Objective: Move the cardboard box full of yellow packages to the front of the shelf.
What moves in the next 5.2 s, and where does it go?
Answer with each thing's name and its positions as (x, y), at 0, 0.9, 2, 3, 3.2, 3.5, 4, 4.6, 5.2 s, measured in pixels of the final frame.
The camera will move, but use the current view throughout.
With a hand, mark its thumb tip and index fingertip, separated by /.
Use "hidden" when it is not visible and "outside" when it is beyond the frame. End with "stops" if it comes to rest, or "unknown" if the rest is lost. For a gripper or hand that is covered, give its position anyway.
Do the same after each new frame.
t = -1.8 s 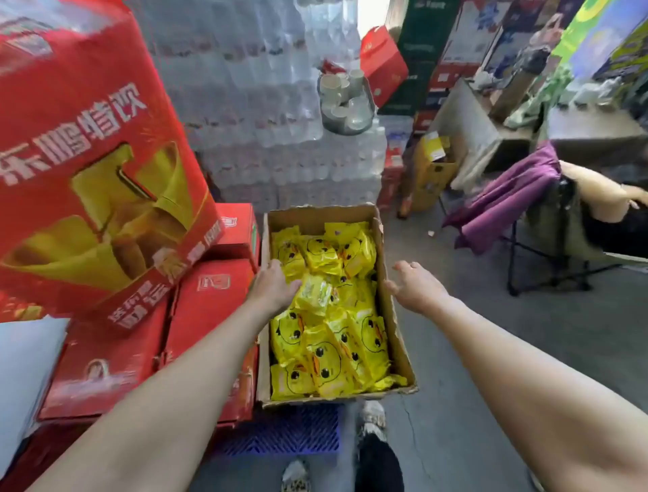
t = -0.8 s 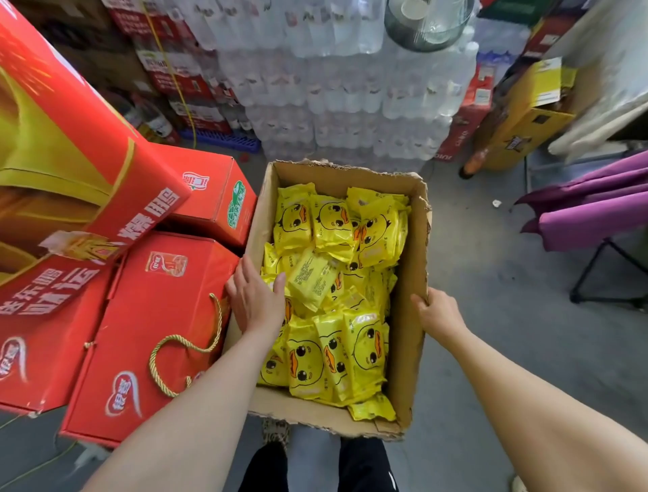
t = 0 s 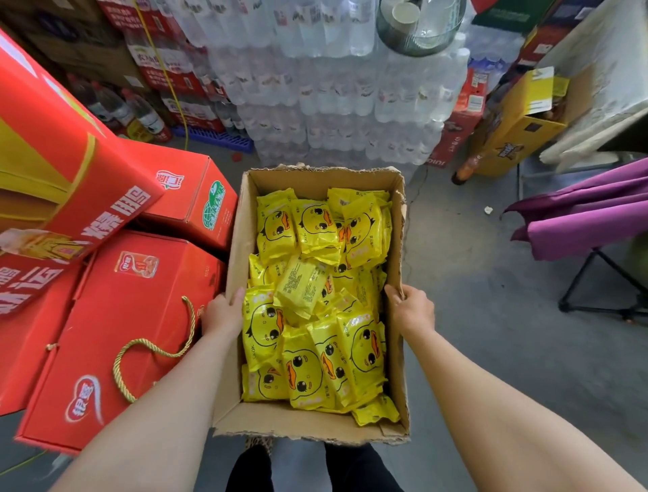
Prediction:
open cardboard box of yellow packages: (318, 302) (320, 370) outside outside outside hidden hidden hidden hidden
left hand: (240, 286)/(231, 300) (242, 350)/(228, 357) outside outside unknown
right hand: (390, 284)/(388, 299) (403, 388)/(402, 396) outside unknown

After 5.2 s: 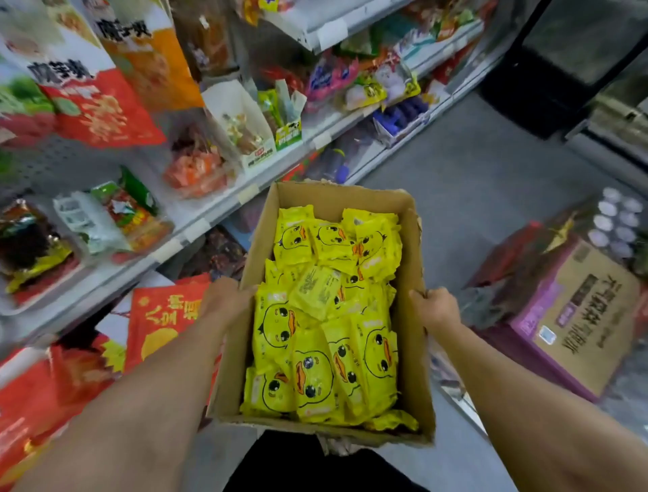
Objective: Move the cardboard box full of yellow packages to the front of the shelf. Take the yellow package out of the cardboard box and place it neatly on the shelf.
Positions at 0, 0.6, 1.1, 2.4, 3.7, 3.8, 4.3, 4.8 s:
open cardboard box of yellow packages: (329, 309) (319, 239) (315, 230) stops
yellow duck package: (345, 365) (345, 365) (345, 365) (308, 261) (375, 90) (385, 62) outside outside
yellow duck package: (378, 354) (378, 354) (378, 354) (324, 274) (430, 78) (442, 51) outside outside
left hand: (258, 287)/(241, 304) (270, 201)/(257, 210) (270, 192)/(259, 200) (308, 262)/(296, 265) (381, 84)/(367, 86) (394, 56)/(379, 58) outside outside
right hand: (414, 293)/(424, 314) (380, 237)/(381, 253) (367, 239)/(365, 249) (326, 260)/(327, 251) (433, 87)/(423, 86) (443, 57)/(433, 57) outside outside

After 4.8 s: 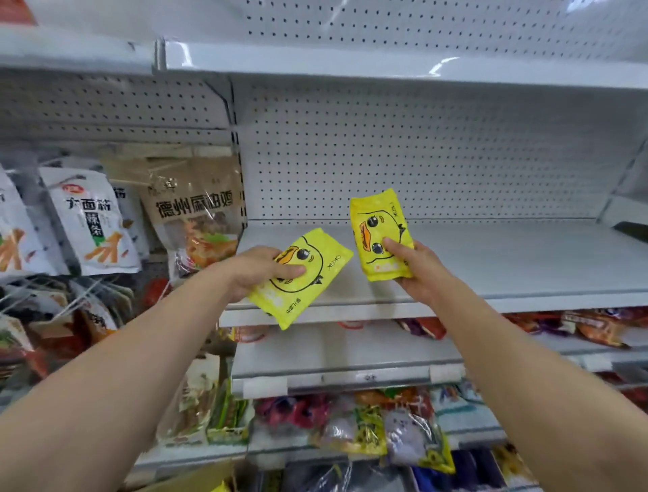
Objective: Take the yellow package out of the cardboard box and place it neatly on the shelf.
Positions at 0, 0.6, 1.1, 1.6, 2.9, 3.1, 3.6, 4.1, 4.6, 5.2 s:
yellow duck package: (300, 276) (285, 254) (281, 243) (290, 246) (280, 229) (277, 224) (276, 219) (281, 219) (278, 215) (274, 203)
yellow duck package: (381, 235) (355, 218) (353, 209) (346, 209) (329, 198) (328, 197) (328, 197) (326, 195) (314, 200) (279, 220)
left hand: (305, 272)/(303, 270) (289, 254)/(288, 248) (270, 218)/(274, 227) (278, 238)/(271, 235) (274, 229)/(270, 221) (273, 221)/(268, 215) (269, 218)/(267, 203) (271, 215)/(266, 201) (269, 189)/(263, 184) (270, 211)/(264, 193)
right hand: (382, 244)/(379, 239) (357, 227)/(364, 223) (355, 215)/(359, 212) (349, 216)/(352, 213) (333, 205)/(338, 194) (332, 203)/(335, 192) (333, 200)/(335, 186) (331, 197)/(333, 184) (318, 202)/(320, 188) (282, 222)/(285, 209)

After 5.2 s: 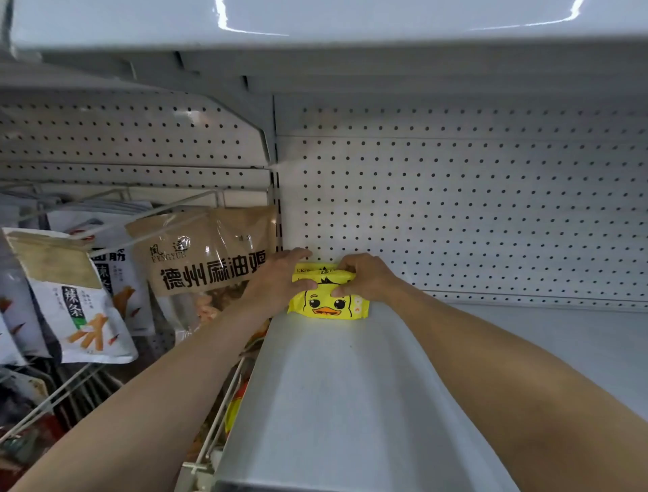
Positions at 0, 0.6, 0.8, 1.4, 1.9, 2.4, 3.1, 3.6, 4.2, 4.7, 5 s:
left hand: (316, 283)/(309, 254) (315, 287)/(313, 258) (316, 287)/(313, 258) (263, 294)/(270, 259) outside outside outside outside outside outside outside
right hand: (332, 296)/(337, 277) (338, 294)/(339, 264) (338, 291)/(339, 263) (317, 293)/(303, 249) outside outside outside outside outside outside outside

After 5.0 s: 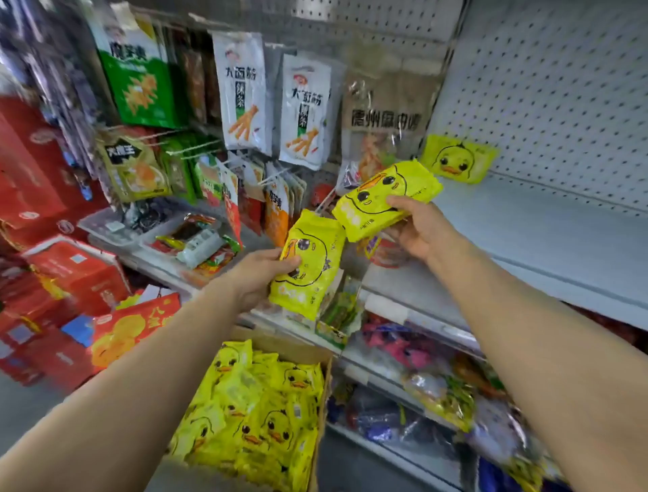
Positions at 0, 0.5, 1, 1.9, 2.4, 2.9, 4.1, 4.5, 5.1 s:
yellow duck package: (307, 263) (413, 190) (474, 181) (444, 209) (444, 215) (449, 184) (453, 169) (452, 165) (467, 148)
yellow duck package: (387, 199) (528, 155) (561, 158) (551, 195) (543, 176) (547, 155) (536, 164) (523, 167) (463, 167)
left hand: (300, 265)/(306, 264) (407, 189)/(406, 189) (468, 179)/(458, 178) (433, 218)/(415, 179) (437, 212)/(433, 188) (456, 179)/(450, 171) (460, 160)/(459, 146) (476, 141)/(471, 129) (456, 171)/(460, 150)
right hand: (385, 205)/(384, 196) (528, 153)/(539, 151) (575, 149)/(574, 154) (542, 192)/(544, 190) (536, 170)/(529, 178) (539, 168)/(538, 162) (535, 171)/(539, 157) (522, 173)/(525, 156) (476, 167)/(483, 145)

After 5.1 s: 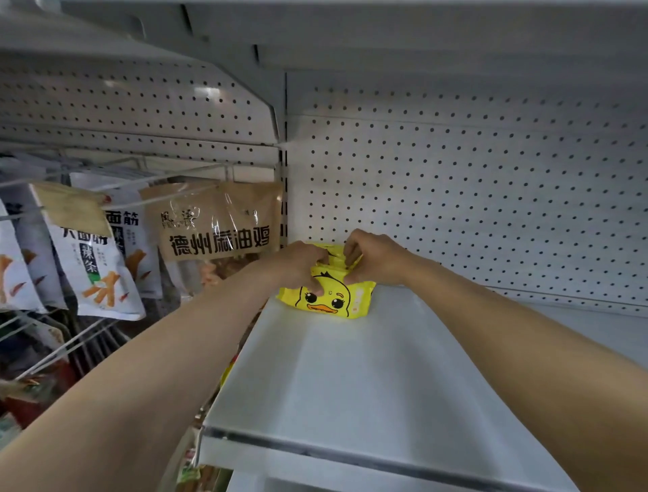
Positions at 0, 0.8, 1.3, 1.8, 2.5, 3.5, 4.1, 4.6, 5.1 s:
left hand: (324, 292)/(327, 260) (315, 296)/(309, 252) (85, 299)/(43, 264) outside outside outside outside outside outside
right hand: (345, 287)/(347, 257) (356, 274)/(354, 250) (149, 295)/(170, 241) outside outside outside outside outside outside

